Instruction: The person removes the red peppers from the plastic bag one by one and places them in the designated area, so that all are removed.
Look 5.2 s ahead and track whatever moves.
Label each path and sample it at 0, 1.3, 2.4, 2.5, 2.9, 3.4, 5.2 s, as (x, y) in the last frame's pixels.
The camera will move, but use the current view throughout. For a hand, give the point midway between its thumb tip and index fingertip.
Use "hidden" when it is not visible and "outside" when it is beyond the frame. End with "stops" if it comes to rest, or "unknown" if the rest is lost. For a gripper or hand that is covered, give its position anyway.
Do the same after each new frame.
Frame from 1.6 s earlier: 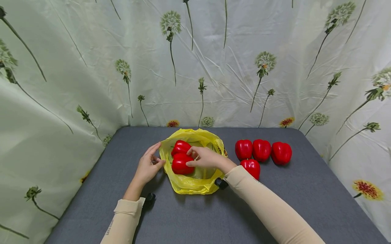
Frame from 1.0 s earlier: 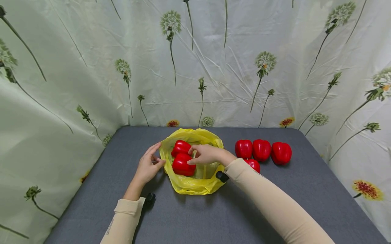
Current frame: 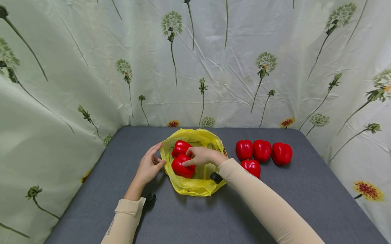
red bell pepper: (183, 166) (188, 165) (208, 153) (209, 153) (216, 151) (228, 153) (269, 161)
right hand: (183, 163) (186, 160) (208, 148) (210, 148) (218, 147) (230, 147) (274, 156)

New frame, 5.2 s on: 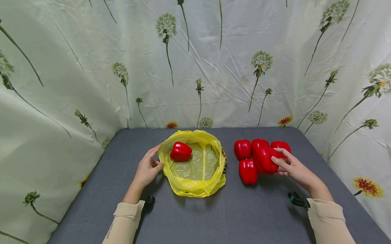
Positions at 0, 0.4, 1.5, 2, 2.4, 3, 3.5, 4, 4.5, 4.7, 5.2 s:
red bell pepper: (266, 160) (269, 161) (271, 167) (270, 169) stops
right hand: (271, 155) (274, 156) (276, 163) (275, 165) (274, 166) (275, 167) (273, 167) (275, 166) (276, 154) (269, 148) (239, 143)

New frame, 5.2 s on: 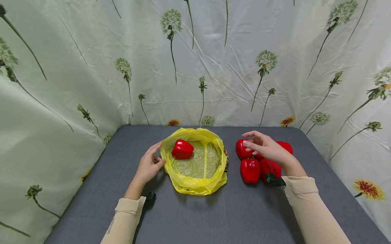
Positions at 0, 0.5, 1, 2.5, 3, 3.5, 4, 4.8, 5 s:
right hand: (241, 142) (215, 144) (196, 142) (181, 144) (181, 146) (181, 149) (181, 148) (181, 151) (183, 152)

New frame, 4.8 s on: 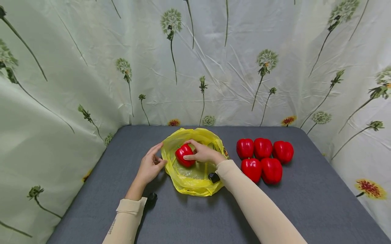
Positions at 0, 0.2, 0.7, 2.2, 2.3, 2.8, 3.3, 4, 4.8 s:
red bell pepper: (186, 155) (187, 155) (189, 157) (196, 150) (197, 149) (204, 147) (212, 145) (221, 146) (239, 149)
right hand: (182, 152) (183, 152) (185, 154) (194, 144) (195, 144) (203, 141) (212, 139) (222, 140) (242, 143)

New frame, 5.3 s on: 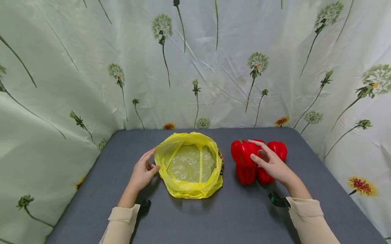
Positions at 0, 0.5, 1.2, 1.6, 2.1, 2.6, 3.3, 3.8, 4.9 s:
red bell pepper: (245, 154) (259, 158) (274, 163) (279, 165) (286, 168) (290, 171) (289, 175) (287, 175) (285, 173)
right hand: (248, 149) (263, 152) (280, 157) (285, 160) (292, 164) (298, 168) (294, 170) (292, 170) (302, 170)

